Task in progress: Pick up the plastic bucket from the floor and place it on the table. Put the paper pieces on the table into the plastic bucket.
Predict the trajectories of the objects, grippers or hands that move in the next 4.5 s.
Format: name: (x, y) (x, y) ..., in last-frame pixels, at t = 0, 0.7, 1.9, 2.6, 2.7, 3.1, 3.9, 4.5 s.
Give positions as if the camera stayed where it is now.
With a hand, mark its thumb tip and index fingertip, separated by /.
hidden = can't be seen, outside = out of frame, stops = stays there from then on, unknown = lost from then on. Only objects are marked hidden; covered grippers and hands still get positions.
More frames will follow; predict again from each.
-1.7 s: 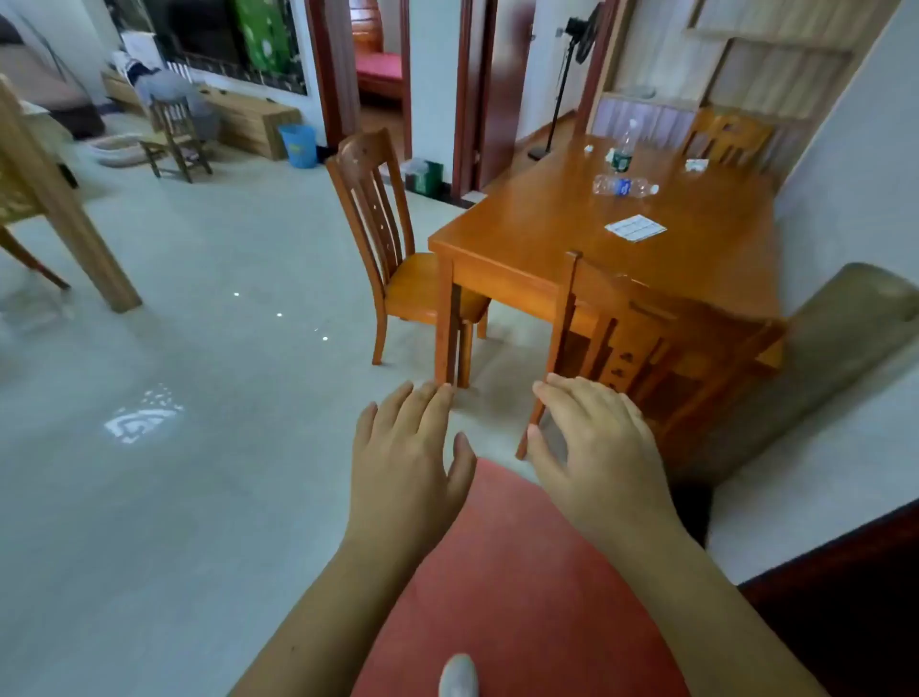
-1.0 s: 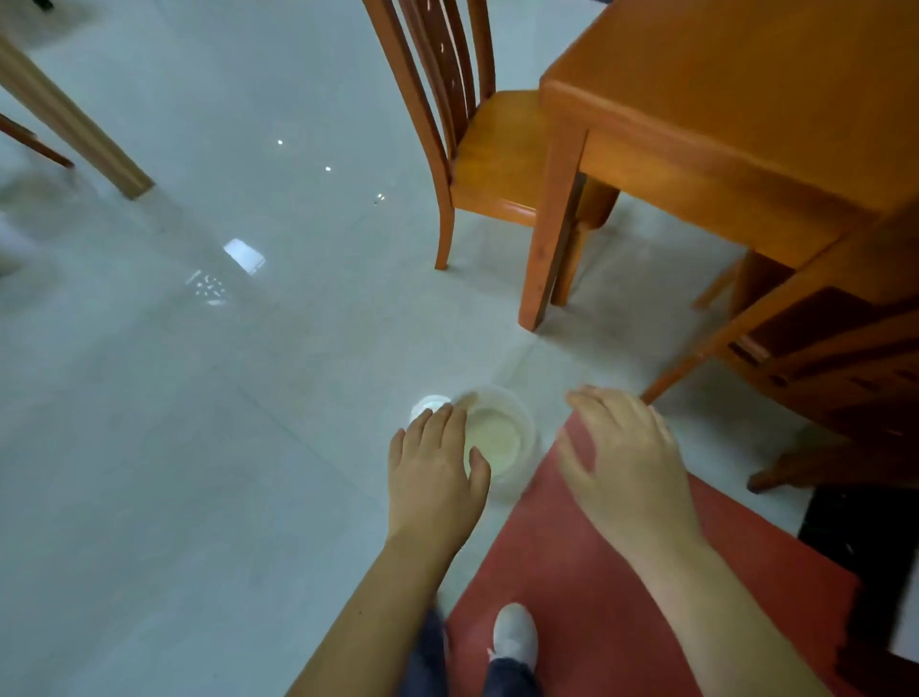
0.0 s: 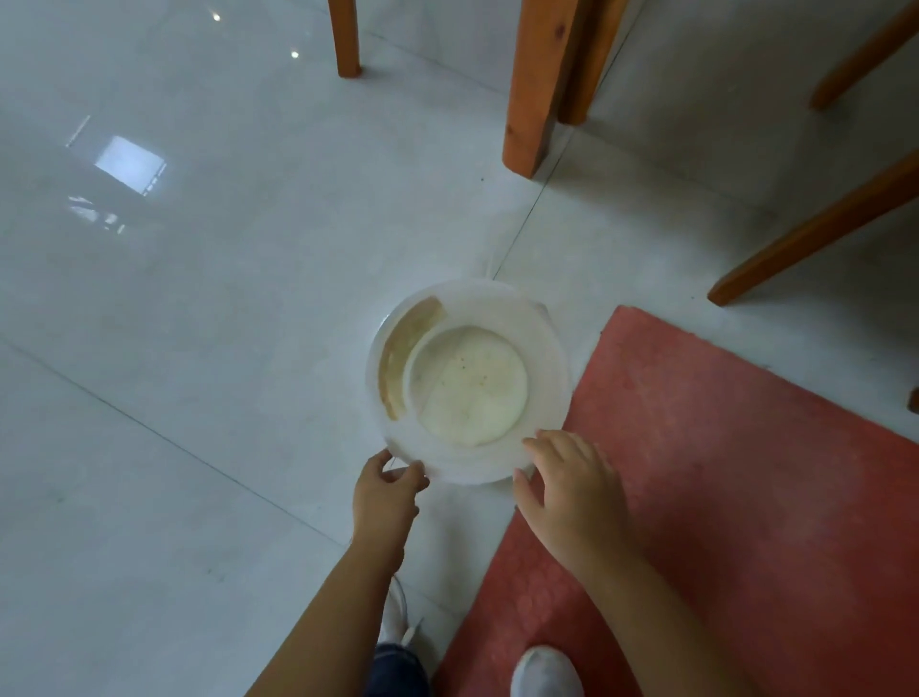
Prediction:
translucent plastic bucket: (468, 382) (457, 416) hidden hidden hidden hidden hidden hidden
left hand: (421, 464)/(396, 450) (289, 543)/(272, 481) unknown
right hand: (521, 483)/(529, 459) (632, 402)/(656, 332) unknown

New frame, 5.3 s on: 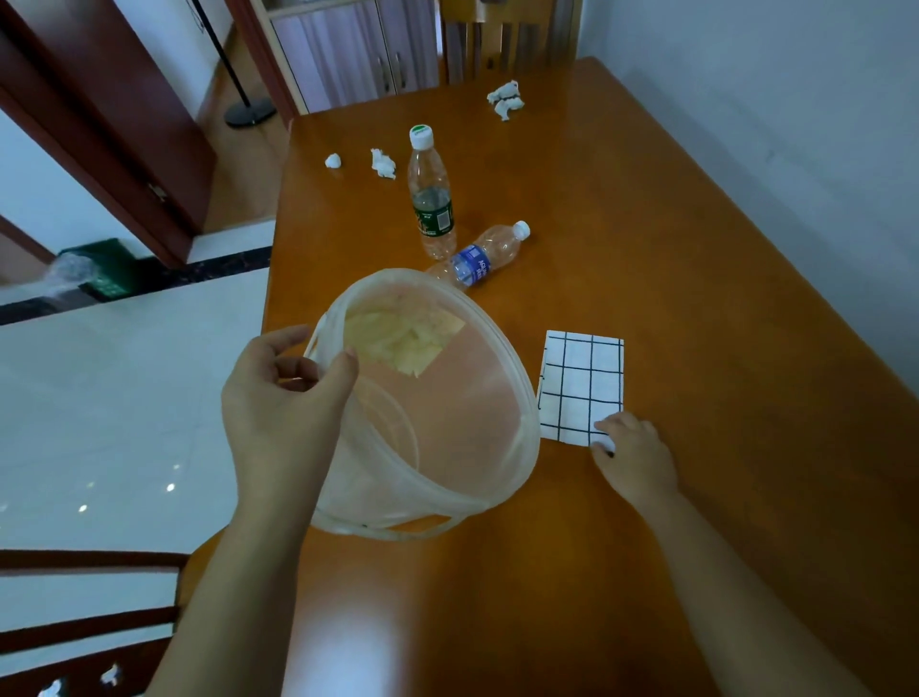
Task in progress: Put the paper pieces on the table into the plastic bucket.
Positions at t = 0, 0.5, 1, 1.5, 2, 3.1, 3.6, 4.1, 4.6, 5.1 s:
translucent plastic bucket: (424, 402) (430, 419) (409, 439) (337, 497) outside hidden hidden hidden outside outside
white grid-patterned paper piece: (582, 388) (602, 450) (577, 462) (595, 420) (357, 638) hidden hidden hidden outside outside
left hand: (347, 343)/(312, 321) (354, 359)/(318, 342) (312, 384)/(283, 379) (196, 457)/(171, 451) (52, 690)/(25, 668) unknown
right hand: (596, 438)/(595, 422) (622, 467)/(648, 448) (605, 459)/(608, 437) (639, 449)/(645, 414) (381, 645)/(358, 604) outside unknown

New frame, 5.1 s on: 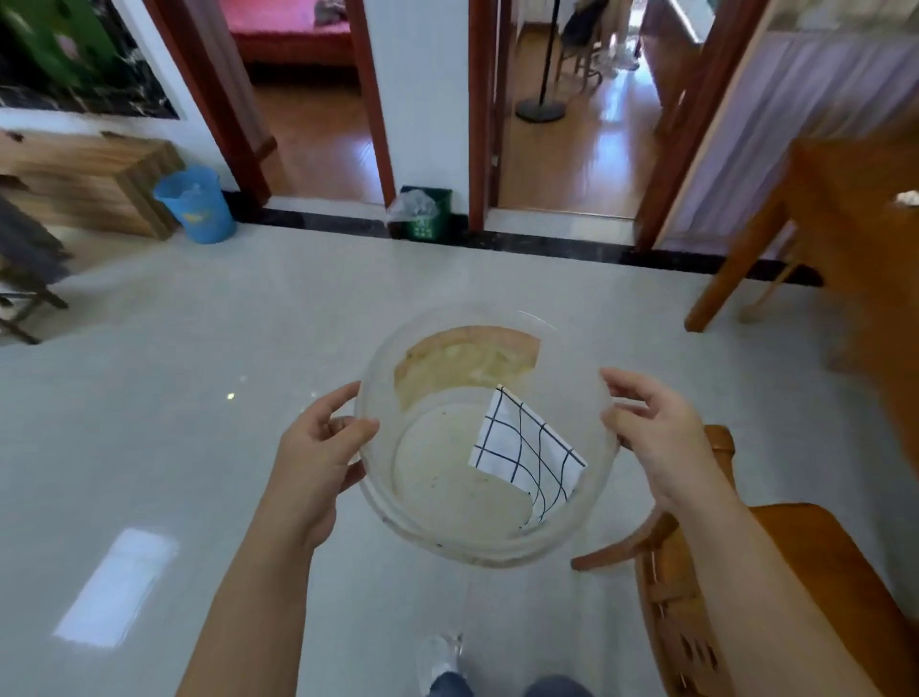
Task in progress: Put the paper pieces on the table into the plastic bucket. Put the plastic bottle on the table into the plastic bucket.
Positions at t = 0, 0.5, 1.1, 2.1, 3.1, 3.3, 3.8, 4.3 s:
translucent plastic bucket: (487, 433) (591, 246) (668, 170) outside outside outside outside outside
white grid-patterned paper piece: (527, 453) (614, 265) (681, 183) outside outside outside outside outside
left hand: (373, 417)/(369, 379) (521, 207)/(524, 186) (627, 130)/(626, 129) outside outside outside outside outside
right hand: (602, 411)/(596, 370) (681, 262)/(684, 230) (740, 196)/(751, 176) outside outside outside outside outside

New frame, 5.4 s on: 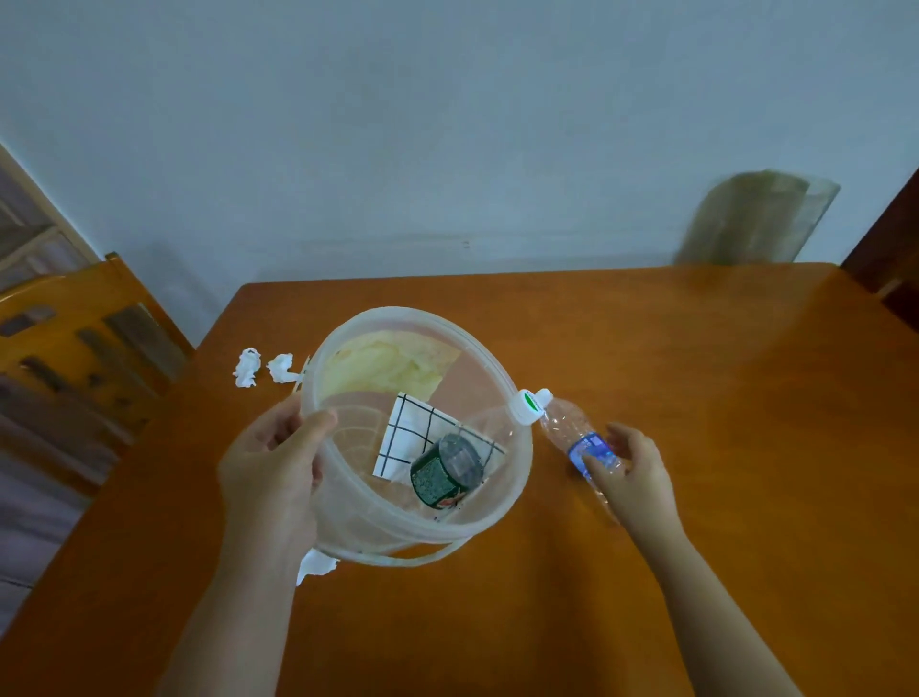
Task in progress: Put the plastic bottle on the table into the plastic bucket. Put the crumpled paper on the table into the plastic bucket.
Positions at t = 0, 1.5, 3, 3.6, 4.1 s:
translucent plastic bucket: (416, 433) (389, 510) (154, 680) outside outside
white grid-patterned paper piece: (424, 443) (388, 515) (171, 686) outside outside
green-label plastic bottle: (467, 456) (448, 538) (277, 640) outside outside
blue-label plastic bottle: (589, 453) (510, 415) (239, 563) outside outside
left hand: (333, 407)/(318, 391) (304, 459)/(293, 429) outside outside outside
right hand: (585, 455)/(605, 422) (537, 474)/(522, 393) (408, 555)/(395, 507) outside outside/(196, 625)

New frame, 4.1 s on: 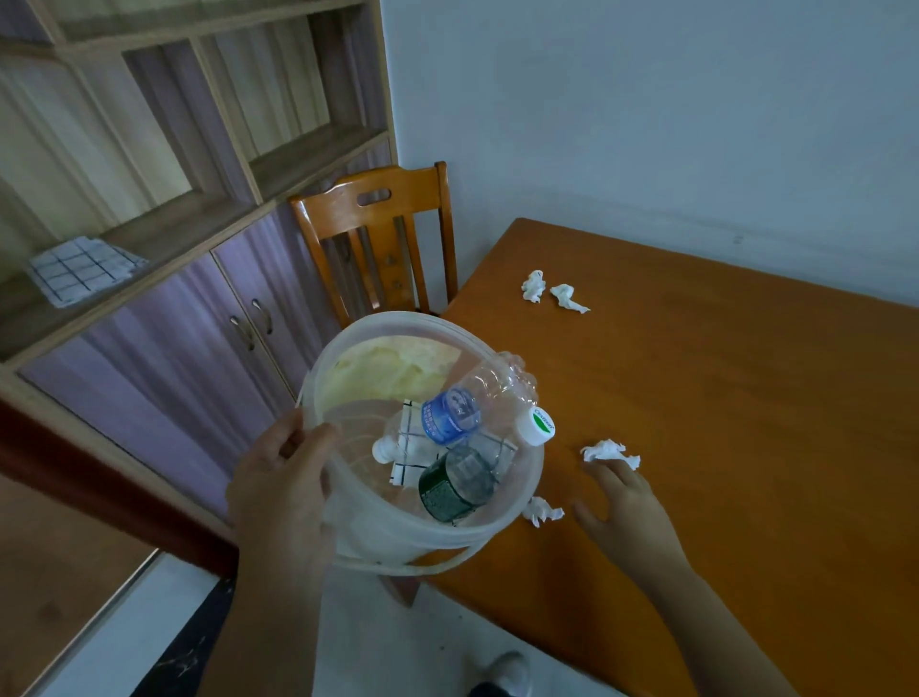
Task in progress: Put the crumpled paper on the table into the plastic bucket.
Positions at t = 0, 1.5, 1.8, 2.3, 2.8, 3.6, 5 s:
translucent plastic bucket: (421, 438) (475, 318) (497, 315) (506, 296) (505, 309) (490, 320) (385, 279)
white grid-patterned paper piece: (422, 450) (469, 319) (493, 317) (500, 301) (505, 316) (487, 326) (378, 282)
green-label plastic bottle: (474, 471) (490, 354) (507, 351) (524, 328) (534, 342) (516, 353) (402, 302)
blue-label plastic bottle: (457, 411) (505, 311) (523, 308) (532, 289) (536, 302) (521, 310) (405, 266)
small crumpled white paper: (541, 510) (581, 294) hidden hidden hidden hidden hidden
crumpled white paper: (610, 454) (610, 454) (610, 454) (610, 454) (599, 453) (626, 407) hidden
left hand: (331, 418)/(322, 400) (429, 272)/(425, 250) (449, 264)/(443, 245) (461, 257)/(452, 239) (457, 265)/(447, 256) (439, 271)/(428, 257) (342, 243)/(327, 234)
right hand: (568, 496)/(580, 456) (573, 312)/(586, 284) (542, 279)/(564, 238) (621, 406)/(641, 386) (584, 450)/(606, 433) (612, 409)/(632, 395) (483, 299)/(493, 279)

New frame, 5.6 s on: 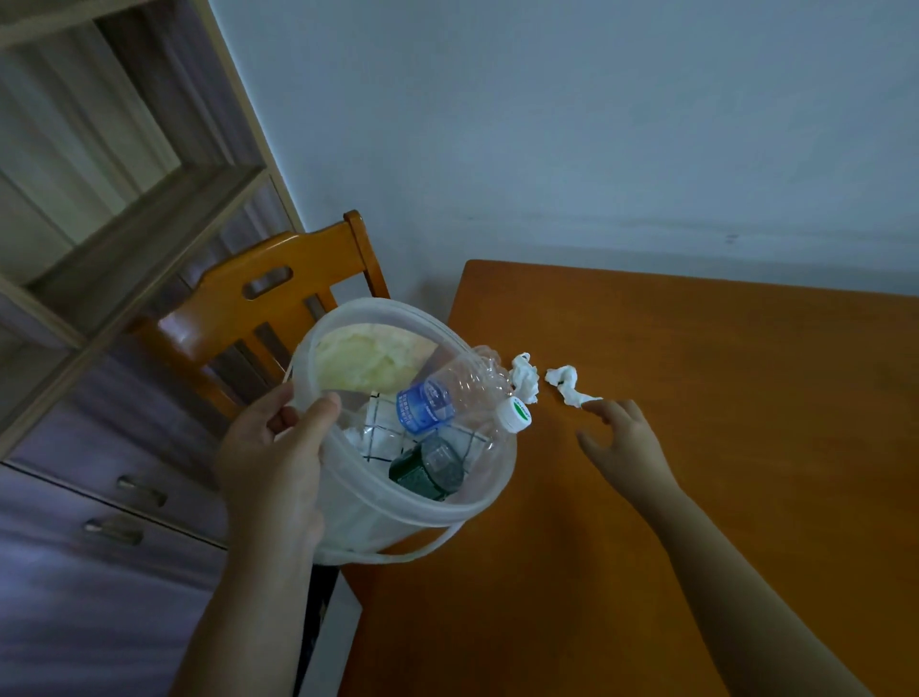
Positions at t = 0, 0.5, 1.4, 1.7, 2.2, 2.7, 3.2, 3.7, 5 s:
translucent plastic bucket: (404, 427) (421, 378) (407, 467) (372, 524) (153, 644) (202, 561) (289, 442) (302, 310) (396, 264)
white grid-patterned paper piece: (399, 438) (420, 389) (405, 479) (364, 534) (133, 645) (181, 558) (276, 445) (293, 311) (384, 264)
green-label plastic bottle: (447, 457) (463, 406) (460, 503) (423, 564) outside (229, 615) (313, 492) (307, 346) (404, 288)
blue-label plastic bottle: (431, 402) (448, 360) (445, 438) (410, 491) (189, 614) (241, 529) (324, 424) (327, 303) (415, 260)
elongated crumpled white paper: (570, 385) (567, 385) (585, 495) (576, 474) (228, 564) hidden hidden hidden hidden
left hand: (331, 387)/(297, 371) (350, 349)/(338, 331) (308, 431)/(293, 404) (269, 472)/(243, 440) (48, 567)/(43, 510) (107, 484)/(106, 438) (216, 369)/(220, 337) (273, 253)/(277, 234) (372, 235)/(369, 216)
right hand: (578, 429)/(583, 401) (562, 397)/(567, 379) (592, 505)/(593, 497) (588, 500)/(591, 496) (207, 624)/(202, 592) (338, 578)/(371, 517) (428, 515)/(468, 474) (398, 385)/(433, 365) (516, 382)/(533, 371)

